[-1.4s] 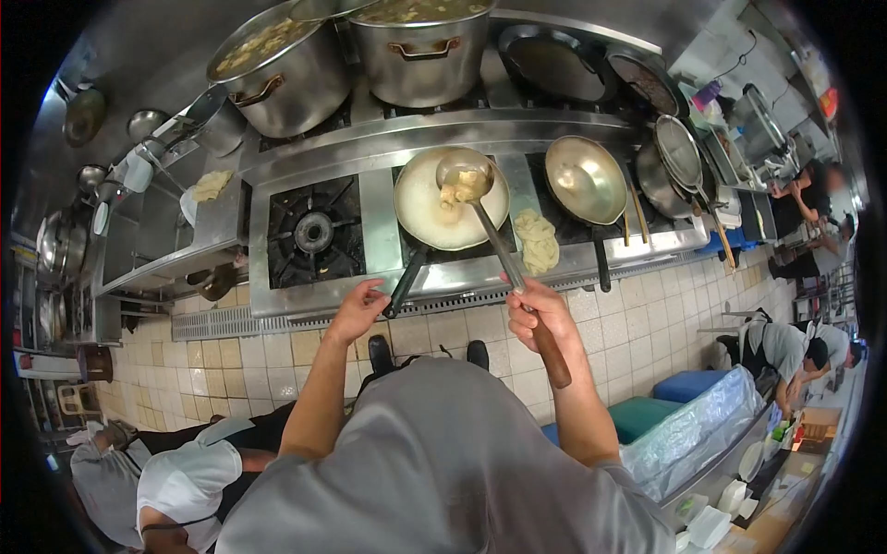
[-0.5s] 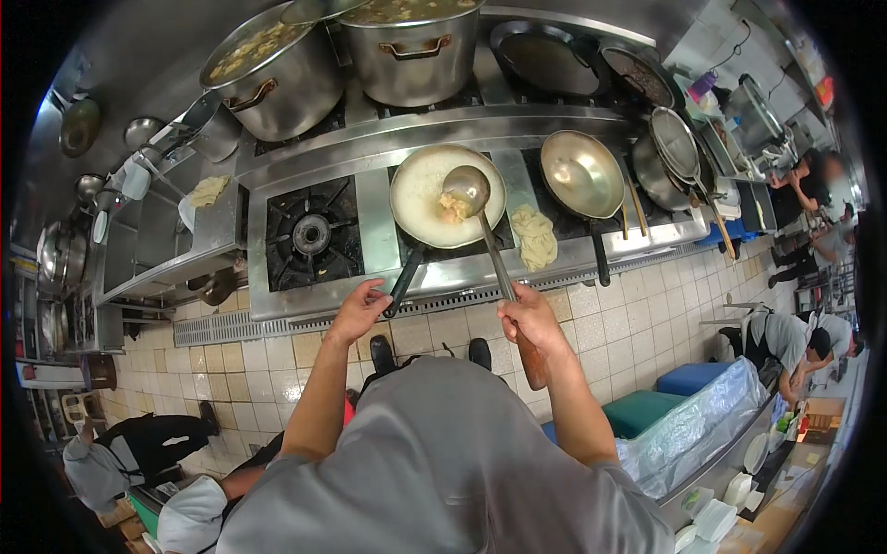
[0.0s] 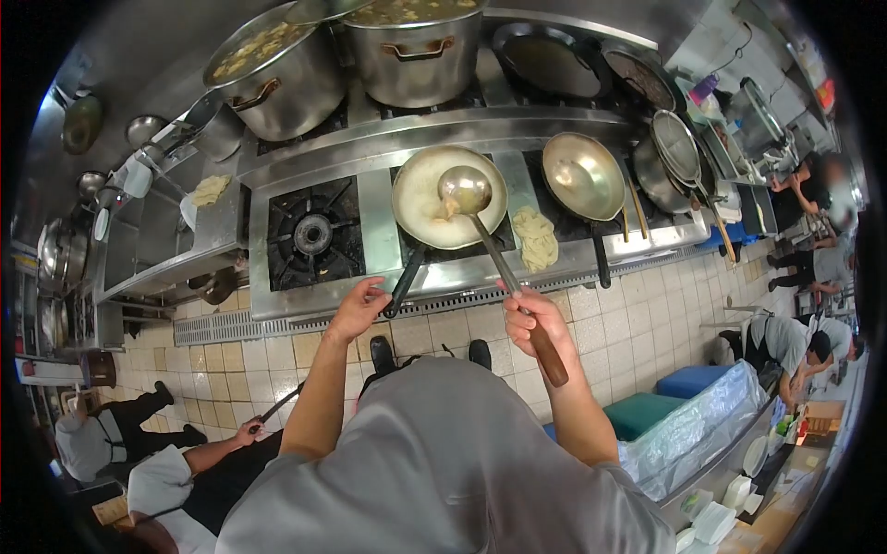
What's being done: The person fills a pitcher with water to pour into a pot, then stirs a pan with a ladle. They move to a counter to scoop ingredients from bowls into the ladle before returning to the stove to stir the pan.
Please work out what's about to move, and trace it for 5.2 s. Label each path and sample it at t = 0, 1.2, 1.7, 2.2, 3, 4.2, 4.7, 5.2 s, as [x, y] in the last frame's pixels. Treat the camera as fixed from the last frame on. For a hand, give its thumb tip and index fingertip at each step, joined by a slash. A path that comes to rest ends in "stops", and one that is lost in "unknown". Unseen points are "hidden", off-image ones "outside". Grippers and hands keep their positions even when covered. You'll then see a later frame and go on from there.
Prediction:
long steel ladle with wooden handle: [495, 252] [475, 260] [478, 243] [380, 225] [374, 225] [373, 232] stops
translucent white plastic pitcher: [188, 209] [188, 209] [188, 209] [188, 209] [188, 209] [189, 210] [137, 215] [109, 234]
left hand: [389, 299]/[384, 282] [236, 318]/[237, 312] [202, 298]/[204, 292] [159, 282]/[163, 280] [152, 196]/[153, 188] [196, 208]/[198, 212] [135, 205]/[134, 209] [98, 216]/[97, 225]
right hand: [521, 295]/[505, 284] [457, 294]/[448, 289] [405, 286]/[416, 275] [310, 273]/[323, 260] [315, 275]/[329, 267] [238, 384]/[250, 386] [259, 490]/[260, 488] [431, 471]/[434, 469]

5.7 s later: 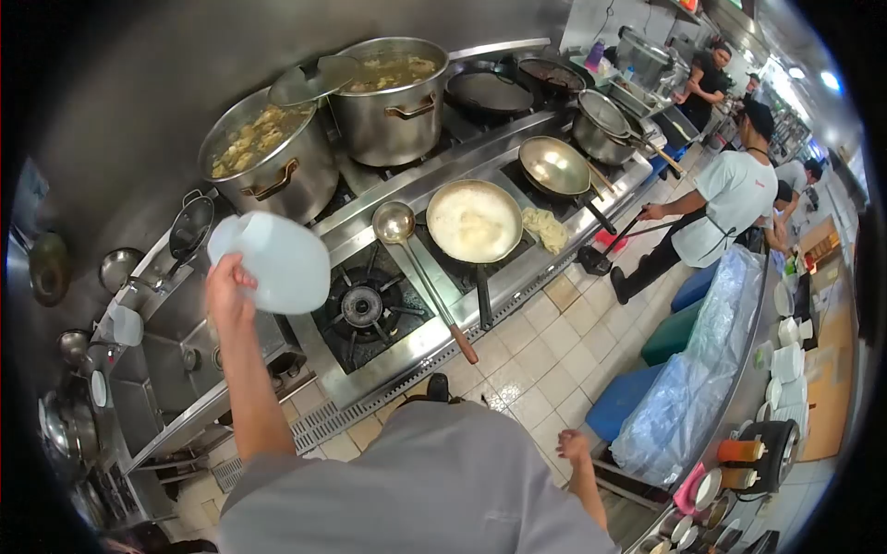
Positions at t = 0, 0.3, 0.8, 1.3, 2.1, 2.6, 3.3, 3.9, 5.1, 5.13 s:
translucent white plastic pitcher: [274, 262] [340, 177] [389, 91] [380, 75] [363, 41] [380, 98] outside outside [157, 349] [163, 343]
left hand: [233, 252]/[230, 267] [302, 148]/[296, 164] [390, 39]/[385, 46] [402, 47]/[386, 41] [419, 36]/[413, 37] [382, 45]/[361, 46] outside outside [144, 341]/[152, 345] [150, 336]/[158, 341]
right hand: [560, 435]/[560, 432] [563, 446]/[559, 446] [633, 328]/[631, 327] [636, 339]/[633, 344] [624, 338]/[621, 339] [607, 345]/[606, 345] [355, 438]/[345, 427] [169, 338]/[179, 342] [177, 320]/[180, 315] [178, 323]/[181, 316]

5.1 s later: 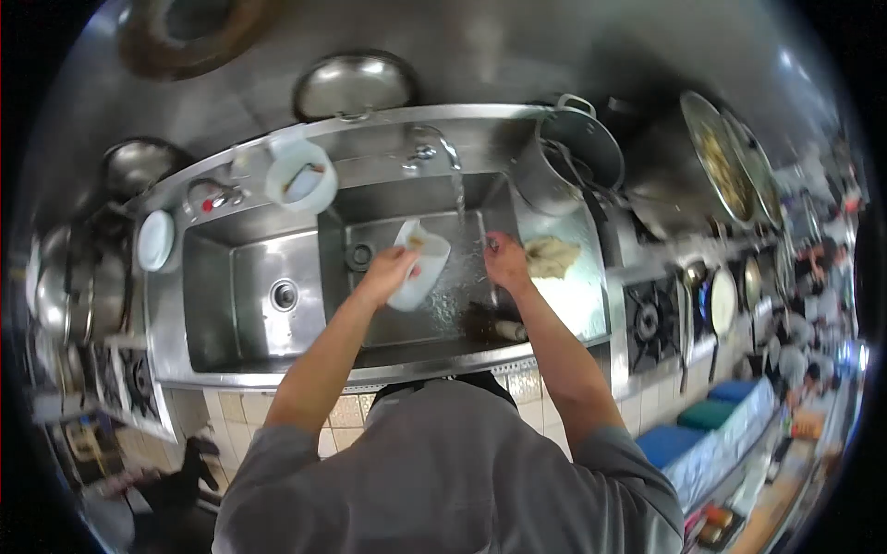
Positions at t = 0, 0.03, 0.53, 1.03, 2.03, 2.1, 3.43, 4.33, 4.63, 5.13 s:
long steel ladle with wooden handle: [686, 321] [686, 321] [686, 321] [686, 321] [686, 321] [685, 328] [737, 332] [745, 358] [748, 357] [748, 342]
translucent white plastic pitcher: [417, 266] [426, 258] [457, 265] [488, 306] [548, 309] stops
left hand: [415, 251]/[415, 260] [423, 245]/[423, 255] [452, 247]/[454, 253] [515, 301]/[505, 283] [689, 382]/[677, 379] [691, 379]/[683, 379] [663, 430]/[661, 428] [623, 469]/[617, 470] [624, 463]/[617, 464] [618, 468]/[612, 470]
right hand: [490, 246]/[491, 238] [498, 254]/[501, 245] [528, 523]/[527, 521] [534, 530]/[534, 531] [584, 535]/[580, 534] [599, 530]/[595, 529] [740, 366]/[741, 358] [757, 378]/[752, 379] [757, 378]/[753, 378] [751, 369]/[752, 367]

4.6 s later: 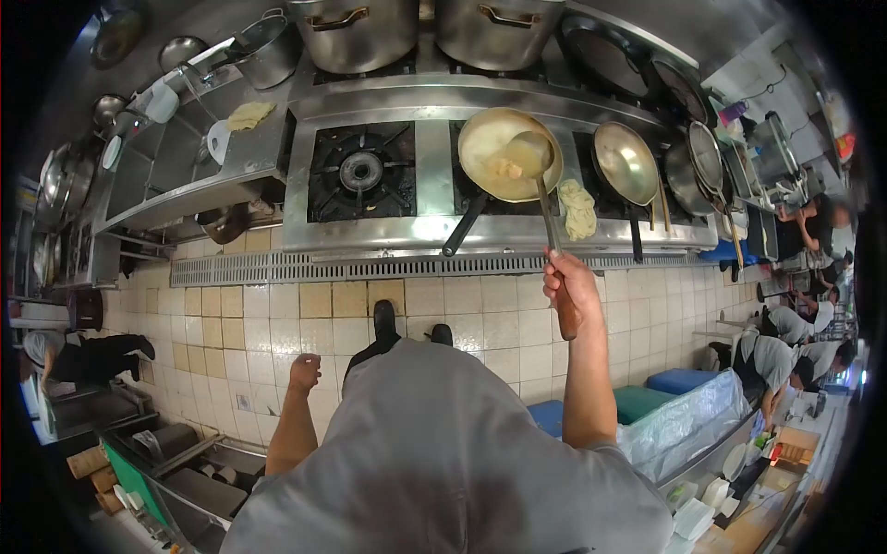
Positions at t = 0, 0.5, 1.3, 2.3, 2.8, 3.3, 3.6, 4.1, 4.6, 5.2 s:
long steel ladle with wooden handle: [549, 222] [557, 201] [532, 212] [550, 218] [529, 222] [538, 222] [553, 215] [561, 201] [538, 213] [564, 195]
left hand: [319, 357]/[318, 359] [314, 363]/[312, 365] [311, 362]/[310, 364] [310, 372]/[309, 373] [309, 372]/[310, 374] [308, 372]/[308, 374] [308, 368]/[308, 369] [295, 347]/[296, 340] unknown
right hand: [555, 251]/[547, 254] [553, 241]/[560, 241] [550, 240]/[536, 240] [551, 248]/[549, 254] [557, 249]/[537, 252] [567, 258]/[549, 258] [573, 250]/[557, 249] [564, 242]/[565, 238] [559, 234]/[548, 231] [584, 212]/[582, 206]

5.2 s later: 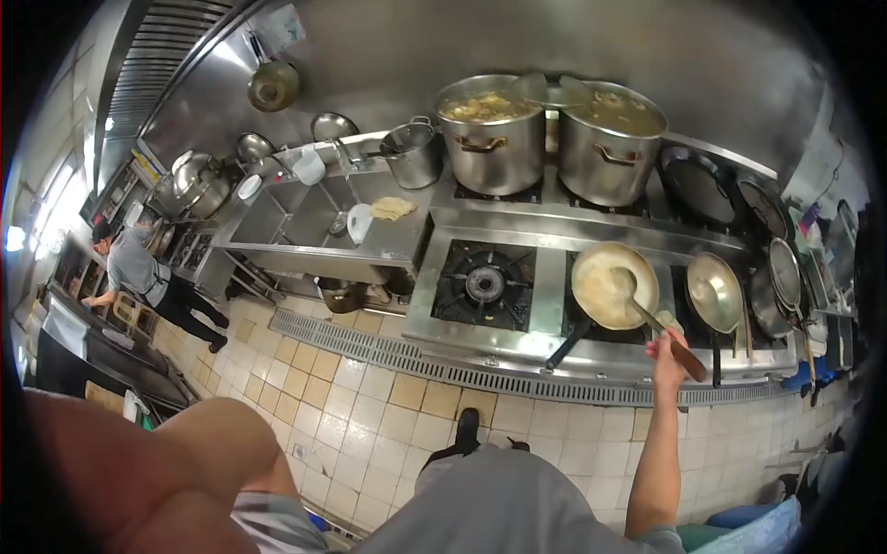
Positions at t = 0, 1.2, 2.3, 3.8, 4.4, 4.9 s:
long steel ladle with wooden handle: [654, 321] [522, 296] hidden [604, 319] [642, 333] [606, 291]
left hand: [233, 536]/outside [107, 314]/[91, 305] [108, 270]/[99, 261] [486, 369]/[487, 372] [536, 356]/[537, 361] [430, 325]/[435, 330]
right hand: [668, 334]/[668, 330] [628, 346]/[627, 320] [317, 216]/[341, 210] [598, 358]/[598, 338] [609, 376]/[612, 376] [565, 335]/[569, 337]

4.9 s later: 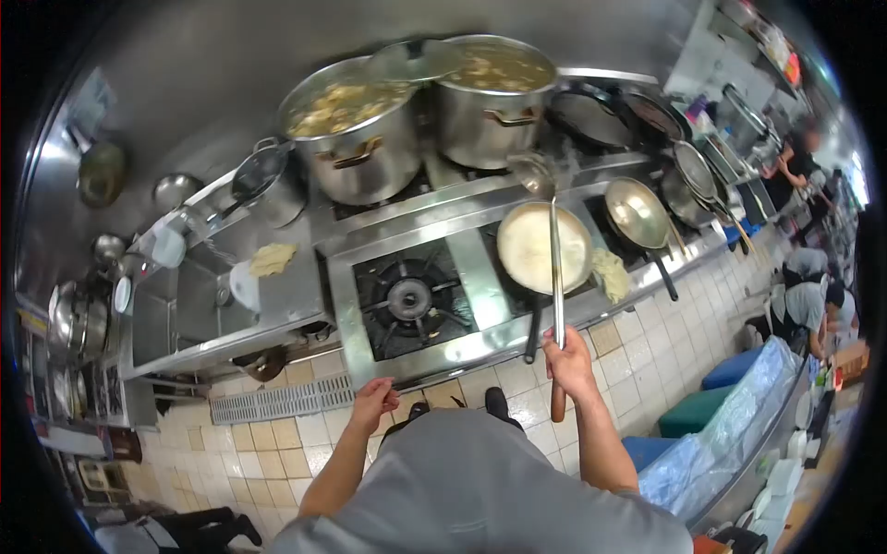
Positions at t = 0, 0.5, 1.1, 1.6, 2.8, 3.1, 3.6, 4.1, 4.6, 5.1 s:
long steel ladle with wooden handle: [556, 270] [485, 327] [485, 291] [480, 306] [480, 306] [480, 306] [480, 306] [485, 310] [462, 306] [661, 364]
left hand: [388, 379]/[394, 380] [334, 382]/[337, 382] [205, 276]/[206, 273] [216, 226]/[214, 223] [240, 271]/[242, 266] [295, 307]/[299, 304] [459, 398]/[463, 395] [511, 363]/[512, 379] [497, 377]/[492, 383] [655, 458]/[663, 438]
right hand: [549, 343]/[552, 342] [471, 379]/[470, 373] [474, 344]/[488, 332] [370, 457]/[374, 453] [374, 522]/[380, 521] [414, 553]/[418, 552] outside outside [524, 550]/[519, 552] outside

